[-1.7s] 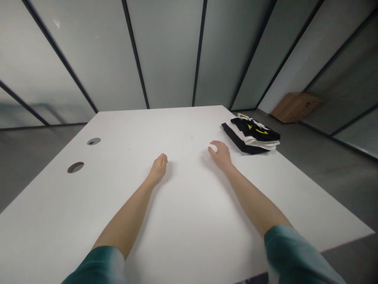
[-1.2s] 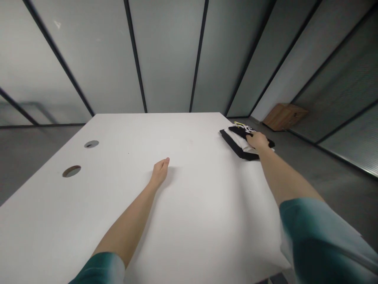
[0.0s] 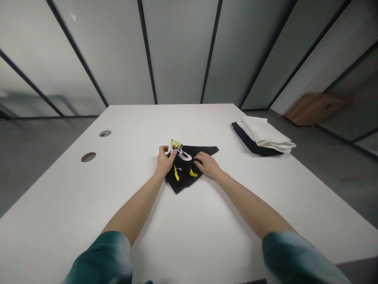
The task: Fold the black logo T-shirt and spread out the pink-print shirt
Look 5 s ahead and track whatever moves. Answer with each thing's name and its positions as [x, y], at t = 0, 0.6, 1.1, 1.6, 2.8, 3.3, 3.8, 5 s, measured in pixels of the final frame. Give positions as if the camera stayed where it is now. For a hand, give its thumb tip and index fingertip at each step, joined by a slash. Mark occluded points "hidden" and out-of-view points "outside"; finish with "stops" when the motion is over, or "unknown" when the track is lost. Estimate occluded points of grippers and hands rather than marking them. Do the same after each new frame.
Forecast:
black T-shirt with yellow and white logo: [185, 166] [197, 161] [193, 162] [201, 157] [178, 158] [14, 147] [96, 155] [94, 171]
left hand: [176, 150]/[169, 149] [194, 174]/[189, 163] [154, 145]/[157, 145] [186, 170]/[185, 161] [156, 145]/[154, 145] [72, 84]/[89, 91] [116, 160]/[104, 157] [150, 160]/[145, 155]
right hand: [194, 161]/[192, 161] [214, 144]/[209, 147] [228, 139]/[218, 140] [236, 143]/[238, 143] [214, 141]/[209, 143] [222, 153]/[220, 156] [220, 156]/[218, 159] [253, 127]/[251, 125]

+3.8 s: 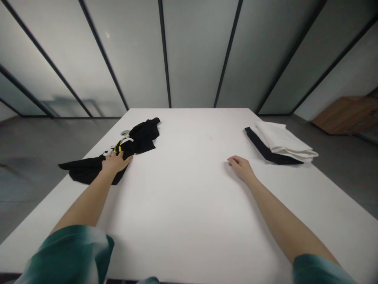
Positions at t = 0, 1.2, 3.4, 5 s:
black T-shirt with yellow and white logo: [117, 151] [116, 164] stops
off-white shirt: [285, 140] [282, 138] [194, 154] [195, 148]
left hand: [132, 157]/[122, 153] [161, 158]/[157, 154] [164, 142]/[166, 146] [145, 127]/[145, 132]
right hand: [229, 160]/[227, 163] [266, 133]/[264, 131] [216, 152]/[215, 157] [243, 132]/[240, 135]

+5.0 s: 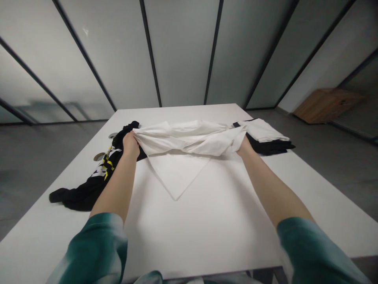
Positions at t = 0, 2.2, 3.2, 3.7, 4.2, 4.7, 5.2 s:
off-white shirt: [186, 146] hidden [105, 166] stops
white shirt: [264, 130] [264, 130] [243, 130] [179, 149] [194, 161] [192, 157] [187, 155]
right hand: [231, 127]/[229, 130] [233, 153]/[231, 153] [238, 131]/[235, 134] [199, 158]/[198, 159] [189, 171]/[190, 159] [224, 140]/[219, 140] [195, 168]/[194, 160]

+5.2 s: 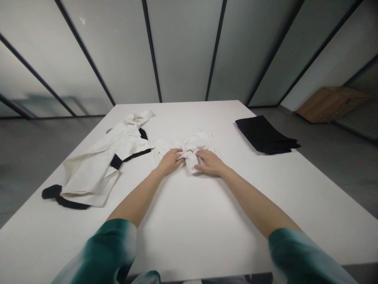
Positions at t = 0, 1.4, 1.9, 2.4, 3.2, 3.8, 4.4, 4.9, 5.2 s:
white shirt: [186, 152] [186, 155] [140, 150] [114, 147] [108, 157] stops
black shirt with pink print: [265, 134] [265, 134] [265, 134] [265, 134] [265, 131] [209, 126] [188, 149] [188, 152] [192, 150]
left hand: [184, 160]/[185, 158] [175, 143]/[175, 141] unknown
right hand: [195, 166]/[194, 158] [196, 133]/[189, 139] [220, 149]/[218, 153] [219, 152]/[216, 156] [260, 139]/[264, 137] [231, 115]/[229, 117] [202, 152]/[201, 147] unknown

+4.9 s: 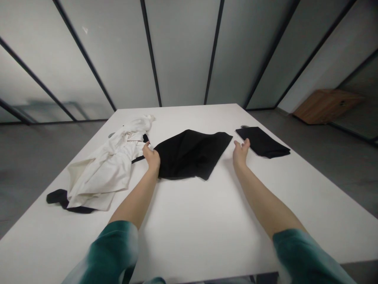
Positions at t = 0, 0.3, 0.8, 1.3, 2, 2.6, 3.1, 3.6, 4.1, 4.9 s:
black shirt with pink print: [190, 155] [194, 153] [193, 153] [202, 154] [194, 155] [194, 154] [195, 155] [191, 149] [190, 151] [191, 153]
left hand: [155, 149]/[153, 142] [183, 157]/[180, 153] [193, 158]/[192, 160] [186, 160]/[184, 154] [162, 142]/[166, 143] [190, 164]/[189, 160] [182, 149]/[184, 153] [134, 141]/[135, 143] [162, 151]/[155, 140] [161, 152]/[160, 147]

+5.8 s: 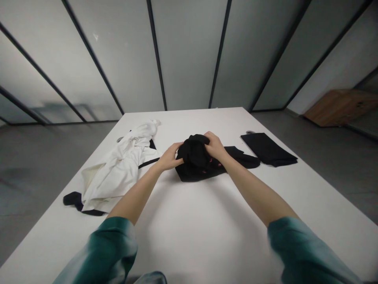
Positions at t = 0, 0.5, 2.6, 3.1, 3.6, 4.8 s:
black shirt with pink print: [200, 158] [204, 146] [129, 163] [129, 163] [110, 163] [115, 168]
plain black folded garment: [269, 149] [269, 149] [269, 149] [269, 149] [269, 149] [218, 149]
left hand: [184, 156]/[186, 144] [164, 139]/[155, 127] [148, 155]/[138, 145] [111, 171]/[106, 168] [93, 133]/[71, 127] [181, 166]/[176, 157]
right hand: [201, 143]/[202, 143] [232, 131]/[231, 127] [232, 158]/[231, 161] [231, 159]/[230, 162] [231, 159]/[230, 162] [216, 161]/[215, 156]

